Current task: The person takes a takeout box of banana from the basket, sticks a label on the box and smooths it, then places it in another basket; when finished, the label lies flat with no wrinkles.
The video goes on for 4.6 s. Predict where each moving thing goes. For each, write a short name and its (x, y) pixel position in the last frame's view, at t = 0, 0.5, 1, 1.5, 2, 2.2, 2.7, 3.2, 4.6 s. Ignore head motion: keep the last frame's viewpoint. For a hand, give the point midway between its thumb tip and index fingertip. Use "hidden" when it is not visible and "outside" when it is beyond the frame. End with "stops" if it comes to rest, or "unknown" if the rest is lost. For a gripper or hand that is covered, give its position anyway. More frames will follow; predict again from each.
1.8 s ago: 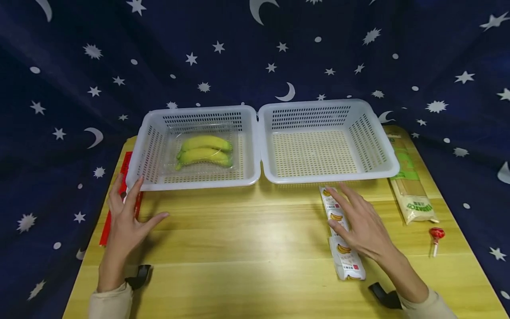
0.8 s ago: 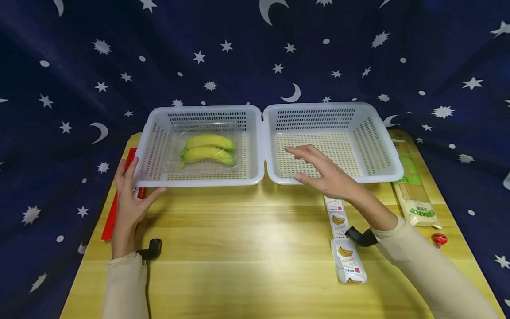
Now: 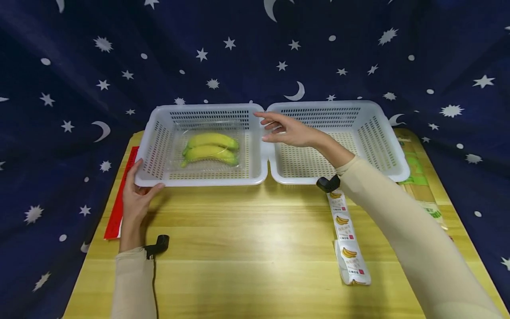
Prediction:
clear plastic box of bananas: (211, 147) (211, 147) (211, 147) (211, 147) (207, 148) (207, 148) (210, 145) (209, 144) (220, 137)
right hand: (264, 125) (242, 124) (232, 130) (230, 135) (226, 134) (226, 133) (229, 126) (229, 124) (256, 112)

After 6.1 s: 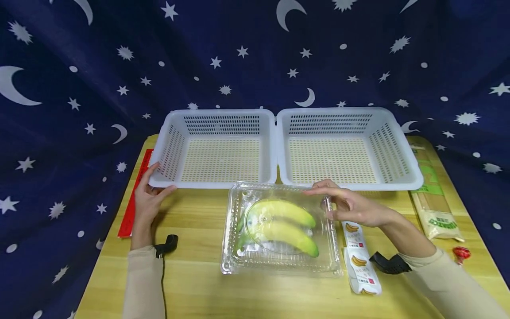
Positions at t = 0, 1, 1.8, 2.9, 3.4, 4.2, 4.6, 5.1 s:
clear plastic box of bananas: (280, 229) (273, 235) stops
left hand: (168, 176) (168, 175) (168, 176) (178, 178) (214, 187) (230, 195) (231, 198) (237, 211)
right hand: (324, 207) (308, 214) (305, 212) (321, 210) (354, 218) (381, 234) (375, 237) (370, 230)

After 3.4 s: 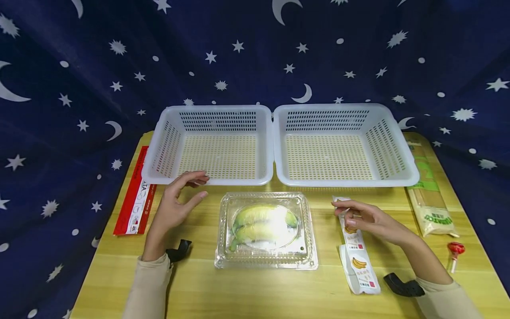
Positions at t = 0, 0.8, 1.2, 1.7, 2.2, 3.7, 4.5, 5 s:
strip of banana labels on backing paper: (355, 245) (355, 245) (350, 243) (350, 237) (343, 232) (305, 199) (288, 179) (287, 176)
white banana label sticker: (363, 272) (363, 272) (358, 270) (356, 261) (348, 256) (303, 215) (296, 204) (296, 202)
left hand: (210, 185) (226, 193) (227, 196) (233, 208) (235, 210) (288, 230) (290, 213) (293, 205)
right hand: (351, 215) (377, 230) (371, 233) (366, 227) (359, 223) (334, 191) (310, 202) (305, 198)

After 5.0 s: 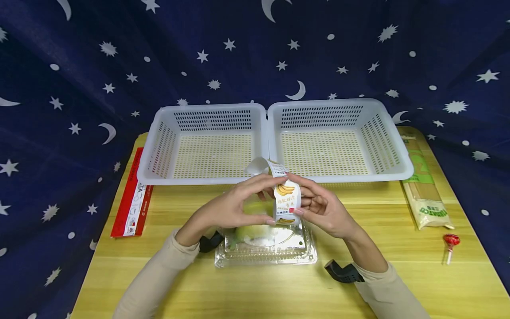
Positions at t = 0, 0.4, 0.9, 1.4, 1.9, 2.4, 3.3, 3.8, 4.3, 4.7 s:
strip of banana labels on backing paper: (279, 174) (277, 171) (277, 171) (280, 174) (281, 173) (290, 184) (340, 225) (333, 253) stops
white banana label sticker: (286, 199) (284, 201) (283, 201) (284, 199) (287, 200) (291, 204) (259, 210) (259, 215) (263, 217) (264, 221)
left hand: (286, 202) (288, 192) (286, 193) (285, 200) (285, 205) (277, 217) (250, 215) (250, 217) (254, 221) (256, 225)
right hand: (299, 195) (298, 197) (298, 200) (299, 197) (300, 198) (307, 201) (356, 233) (352, 230) (327, 224) (311, 220)

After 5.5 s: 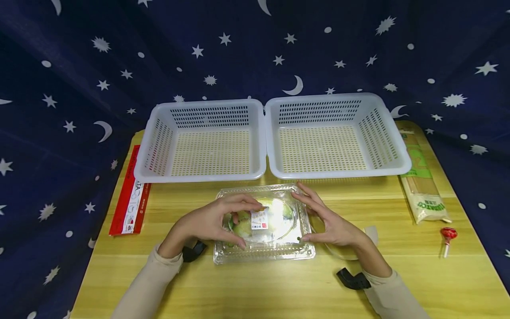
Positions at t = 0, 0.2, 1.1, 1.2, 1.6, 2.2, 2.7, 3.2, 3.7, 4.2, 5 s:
left hand: (259, 230) (260, 232) (259, 229) (256, 225) (259, 226) (234, 214) (219, 215) (213, 218) (219, 217) (225, 218) (228, 216)
right hand: (304, 218) (303, 219) (279, 238) (279, 238) (281, 237) (293, 227) (303, 221) (331, 211) (367, 189) (389, 175) (401, 162)

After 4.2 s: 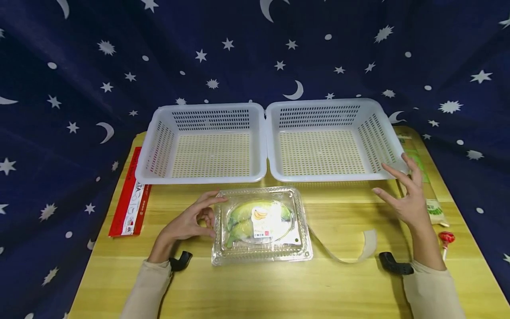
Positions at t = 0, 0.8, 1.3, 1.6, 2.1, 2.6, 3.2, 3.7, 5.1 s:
clear plastic box of bananas: (261, 224) (262, 224) (262, 225) (262, 225) (264, 228) (269, 230) (281, 192) (298, 148) (327, 136)
white banana label sticker: (261, 222) (262, 223) (262, 224) (262, 224) (266, 229) (269, 228) (281, 189) (298, 143) (332, 129)
left hand: (225, 219) (229, 217) (229, 218) (230, 219) (233, 218) (231, 214) (240, 174) (259, 132) (306, 120)
right hand: (387, 178) (400, 166) stops

